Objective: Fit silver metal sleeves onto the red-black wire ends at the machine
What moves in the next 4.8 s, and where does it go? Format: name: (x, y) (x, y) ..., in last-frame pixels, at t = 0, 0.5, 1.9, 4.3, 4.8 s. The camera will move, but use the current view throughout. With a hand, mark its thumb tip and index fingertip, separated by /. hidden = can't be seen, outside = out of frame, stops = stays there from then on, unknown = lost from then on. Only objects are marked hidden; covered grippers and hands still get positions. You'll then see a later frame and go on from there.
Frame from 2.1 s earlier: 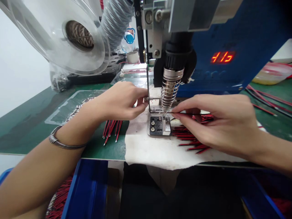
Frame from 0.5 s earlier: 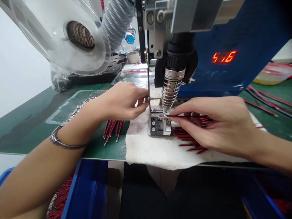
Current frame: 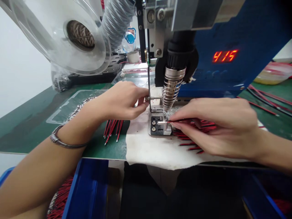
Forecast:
red-black wire: (180, 122) (171, 130) (170, 131) hidden hidden
silver metal sleeve: (162, 122) (163, 132) (162, 134) hidden hidden
right hand: (177, 120)/(173, 126) (178, 128)/(173, 135) (178, 129)/(176, 137) (189, 129)/(192, 135) (190, 126)/(192, 129)

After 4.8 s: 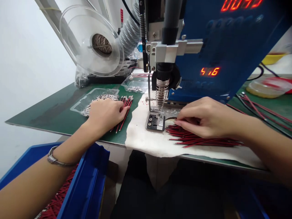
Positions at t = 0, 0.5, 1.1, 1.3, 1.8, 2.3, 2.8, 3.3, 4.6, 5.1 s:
red-black wire: hidden hidden (195, 113) (190, 114) (179, 115) stops
silver metal sleeve: hidden hidden hidden (123, 99) (146, 103) (151, 108) (156, 110) (158, 112) stops
left hand: (131, 107)/(119, 115) (110, 106)/(105, 106) (105, 93)/(99, 98) (122, 98)/(120, 100) (146, 102)/(143, 104) (152, 107)/(150, 110) (159, 110)/(156, 113) stops
right hand: (177, 123)/(180, 127) (187, 121)/(183, 124) (181, 117)/(179, 118) (175, 116)/(171, 118) (166, 116)/(166, 120) (164, 116)/(164, 119) (162, 116)/(164, 120) (163, 115)/(165, 120) (162, 114)/(165, 120) (159, 113)/(164, 120)

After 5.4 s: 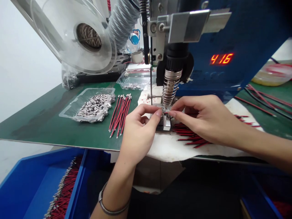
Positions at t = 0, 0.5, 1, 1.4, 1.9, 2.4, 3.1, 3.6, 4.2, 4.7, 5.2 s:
right hand: (168, 112)/(171, 118) (172, 112)/(174, 117) (171, 114)/(173, 119) (171, 114)/(172, 119) (171, 113)/(172, 118) (169, 113)/(172, 119) (164, 115)/(171, 121) stops

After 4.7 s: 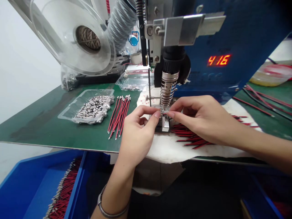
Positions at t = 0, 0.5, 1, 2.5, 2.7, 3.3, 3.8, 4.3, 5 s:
right hand: (161, 115)/(169, 119) (161, 116)/(168, 120) (162, 116)/(169, 120) (163, 116)/(169, 121) (162, 116)/(168, 120) (168, 115)/(169, 120) (173, 115)/(169, 118) stops

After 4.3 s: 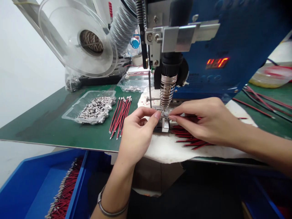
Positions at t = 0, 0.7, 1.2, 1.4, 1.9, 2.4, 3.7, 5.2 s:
red-black wire: (188, 116) (188, 116) (187, 115) (187, 116) (187, 117) (187, 119) (168, 116) (186, 120)
left hand: (164, 110)/(158, 117) (164, 113)/(159, 119) (165, 114)/(159, 119) (164, 113)/(158, 118) (167, 117)/(160, 118) stops

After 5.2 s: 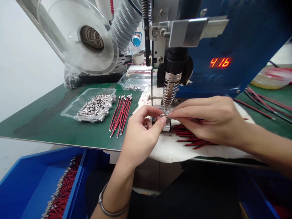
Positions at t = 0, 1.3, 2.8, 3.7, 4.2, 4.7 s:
red-black wire: (188, 119) (189, 115) (189, 113) (190, 116) stops
left hand: (170, 117)/(163, 117) (164, 114)/(162, 116) (164, 113)/(159, 118) (165, 113)/(160, 118) (103, 125)/(106, 129) (82, 171)/(78, 183)

